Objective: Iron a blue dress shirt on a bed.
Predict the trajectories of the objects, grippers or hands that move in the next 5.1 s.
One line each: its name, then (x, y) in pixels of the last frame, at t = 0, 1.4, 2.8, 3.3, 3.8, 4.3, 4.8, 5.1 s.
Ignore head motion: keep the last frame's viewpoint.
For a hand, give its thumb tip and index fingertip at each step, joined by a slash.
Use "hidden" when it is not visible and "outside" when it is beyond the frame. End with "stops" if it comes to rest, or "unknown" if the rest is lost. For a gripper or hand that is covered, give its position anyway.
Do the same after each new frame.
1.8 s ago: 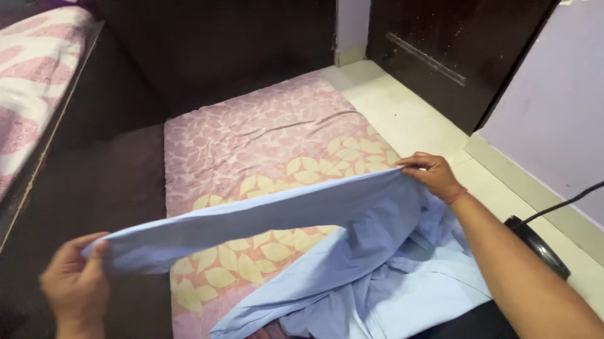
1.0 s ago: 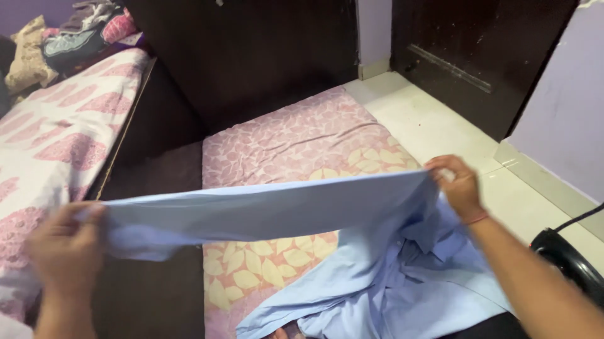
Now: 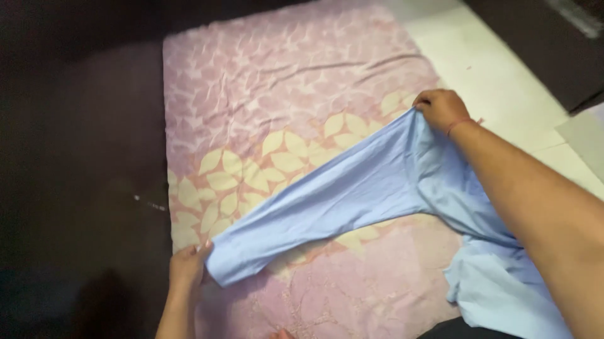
light blue dress shirt: (439, 193) (460, 192) (440, 179) (414, 176) (417, 177) (430, 175) (443, 180) (436, 178)
left hand: (210, 241)/(209, 257) (234, 264)/(232, 264) (294, 244)/(289, 243) (293, 218)/(288, 211) (303, 226)/(278, 192) (306, 235)/(275, 192) (306, 223)/(276, 195) (304, 228)/(282, 192)
right hand: (417, 106)/(416, 104) (419, 221)/(415, 201) (374, 222)/(375, 191) (310, 225)/(305, 213) (305, 226)/(301, 197) (312, 227)/(307, 192) (340, 186)/(342, 155) (361, 182)/(365, 156)

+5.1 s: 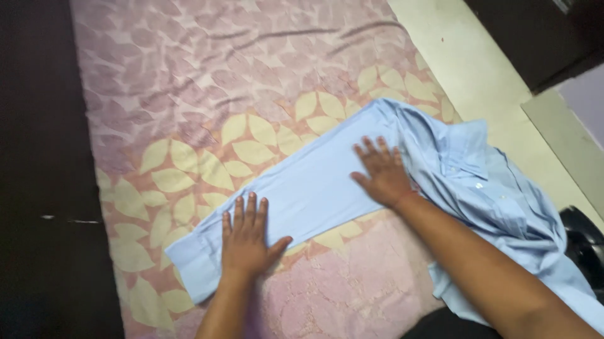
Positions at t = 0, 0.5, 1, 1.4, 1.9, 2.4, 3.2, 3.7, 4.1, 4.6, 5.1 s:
light blue dress shirt: (436, 179) (432, 171) (446, 192) (448, 188) (456, 193) (462, 178) (343, 244) stops
clear spray bottle: hidden hidden hidden hidden hidden hidden outside outside (557, 292) (413, 204) (393, 185)
left hand: (289, 237)/(261, 197) (294, 240)/(253, 195) (292, 236)/(253, 194) (318, 215)/(297, 186) (291, 245)/(258, 209) (268, 260)/(238, 218) (231, 235)/(195, 213) (271, 250)/(227, 230) (272, 249)/(230, 224) (270, 244)/(230, 222) (270, 243)/(229, 222)
right hand: (350, 179)/(352, 149) (355, 151)/(363, 120) (327, 202)/(329, 166) (334, 189)/(341, 155) (326, 193)/(324, 159) (350, 168)/(357, 134) outside outside unknown

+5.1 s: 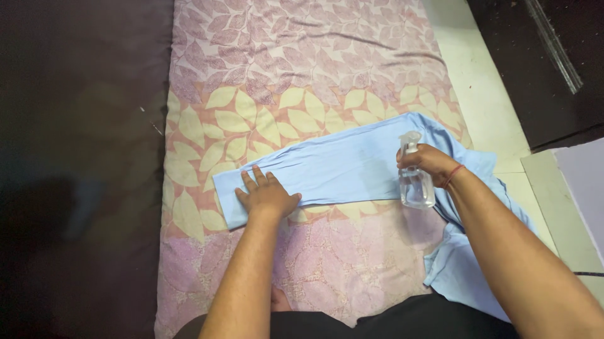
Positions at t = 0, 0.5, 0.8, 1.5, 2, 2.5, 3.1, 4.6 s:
clear spray bottle: (415, 179) (397, 182) (388, 186) (353, 194) (327, 199) (306, 205) (337, 212) (466, 223)
left hand: (299, 197)/(265, 171) (296, 196)/(266, 169) (286, 189)/(267, 170) (232, 139)/(241, 151) (222, 134)/(236, 148) (214, 130)/(231, 146) (221, 130)/(237, 150) (291, 176)/(279, 163)
right hand: (400, 165)/(398, 159) (380, 171)/(376, 162) (370, 180)/(364, 171) (337, 191)/(326, 180) (309, 198)/(303, 191) (288, 203)/(277, 194) (317, 212)/(311, 207) (450, 213)/(445, 206)

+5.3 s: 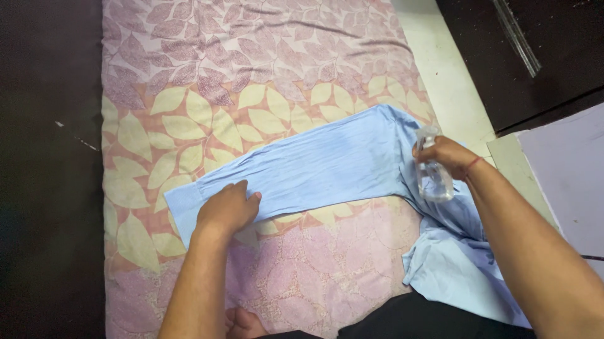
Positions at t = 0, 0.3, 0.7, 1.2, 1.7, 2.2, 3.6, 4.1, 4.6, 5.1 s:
clear spray bottle: (432, 171) (429, 149) (421, 147) (386, 165) (336, 192) (318, 233) outside outside hidden hidden
black corded iron: (526, 264) (526, 264) (526, 264) (526, 264) (526, 264) (526, 264) (526, 264) (526, 264) (538, 267) outside
left hand: (257, 193)/(242, 181) (257, 195)/(242, 185) (257, 192)/(243, 189) (254, 188)/(240, 191) (242, 171)/(235, 180) (193, 134)/(206, 132) (298, 205)/(279, 173) (296, 202)/(280, 171) (300, 207)/(281, 175) (302, 209)/(283, 179)
right hand: (416, 161)/(414, 158) (414, 138)/(411, 132) (406, 136)/(402, 129) (370, 159)/(365, 150) (318, 191)/(308, 179) (298, 233)/(285, 222) outside outside (494, 264)/(502, 262) (597, 234)/(594, 238)

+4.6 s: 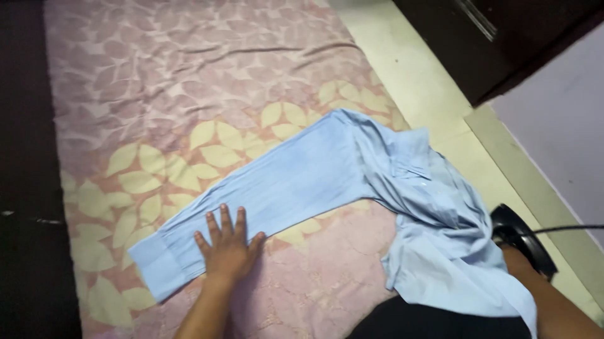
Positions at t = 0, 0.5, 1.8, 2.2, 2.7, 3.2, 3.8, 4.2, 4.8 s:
black corded iron: (522, 240) (554, 189) (336, 171) (348, 173) (351, 187) (343, 139) (346, 180) (340, 161) (327, 163)
left hand: (264, 235)/(240, 208) (266, 238)/(242, 212) (196, 270)/(177, 236) (177, 296)/(158, 257) (176, 292)/(157, 256) stops
right hand: (489, 241)/(498, 236) (568, 196)/(567, 201) (339, 147)/(341, 148) (348, 158)/(351, 163) (348, 171)/(351, 169) (343, 123)/(346, 126) (348, 163)/(353, 162) (343, 142)/(346, 146) (332, 144)/(334, 143)

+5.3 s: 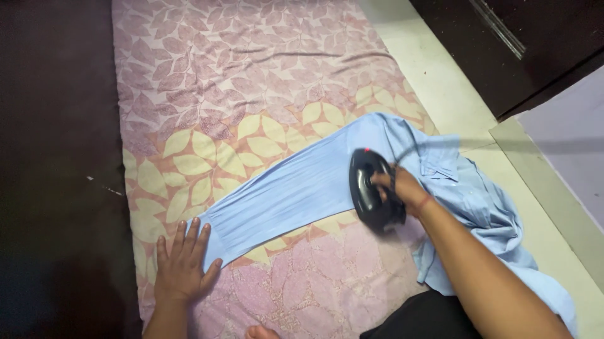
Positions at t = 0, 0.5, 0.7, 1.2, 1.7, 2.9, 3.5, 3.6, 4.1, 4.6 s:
black corded iron: (376, 190) (364, 153) (360, 151) (361, 196) (349, 168) (350, 225) (311, 164) (317, 180) (320, 201) (310, 196)
right hand: (373, 178)/(375, 179) (362, 138)/(366, 141) (357, 138)/(361, 141) (358, 186)/(359, 184) (345, 154)/(348, 153) (344, 217)/(345, 212) (306, 156)/(308, 153) (312, 171)/(313, 168) (315, 194)/(315, 190) (304, 188)/(305, 184)

